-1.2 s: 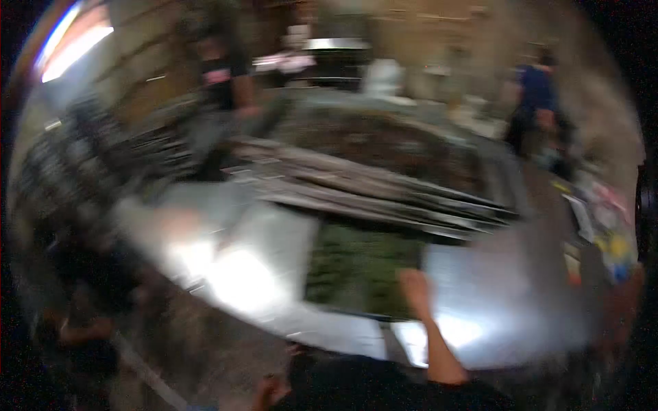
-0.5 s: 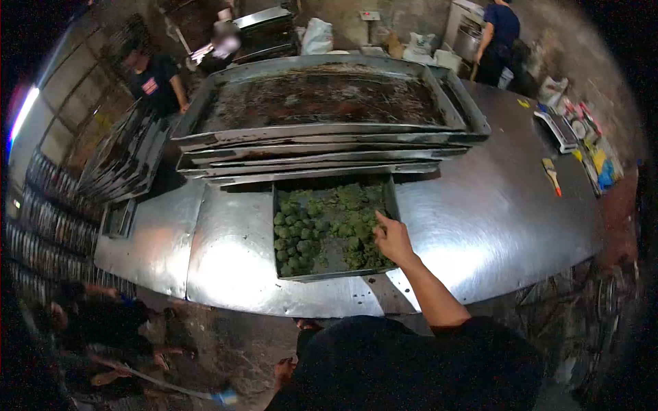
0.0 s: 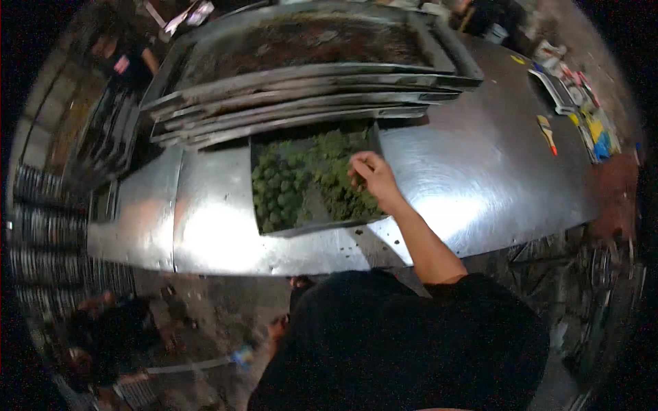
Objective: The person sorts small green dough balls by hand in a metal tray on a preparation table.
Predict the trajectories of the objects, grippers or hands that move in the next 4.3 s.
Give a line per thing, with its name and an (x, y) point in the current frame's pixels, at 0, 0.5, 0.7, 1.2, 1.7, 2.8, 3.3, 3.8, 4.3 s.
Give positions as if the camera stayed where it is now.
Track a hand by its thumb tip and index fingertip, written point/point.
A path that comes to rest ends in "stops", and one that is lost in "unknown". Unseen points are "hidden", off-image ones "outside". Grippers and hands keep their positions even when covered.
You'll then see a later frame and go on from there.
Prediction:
small green dough ball: (359, 174) (360, 171) (358, 172) (325, 168) (274, 203) hidden hidden hidden hidden
small green dough ball: hidden hidden hidden hidden hidden (347, 174) (375, 175) (375, 178) (362, 187)
left hand: (289, 319)/(284, 315) (287, 331)/(293, 331) (293, 331)/(297, 331) (283, 325)/(287, 323) (283, 335)/(287, 334) (301, 336)/(303, 336) (295, 318)/(297, 319) (299, 336)/(298, 335) (288, 334)/(286, 332)
right hand: (359, 157)/(357, 174) (356, 152)/(358, 169) (356, 152)/(352, 165) (322, 150)/(321, 165) (273, 210)/(269, 196) (344, 160)/(336, 161) (361, 155)/(364, 171) (366, 181)/(366, 166) (351, 185)/(353, 184)

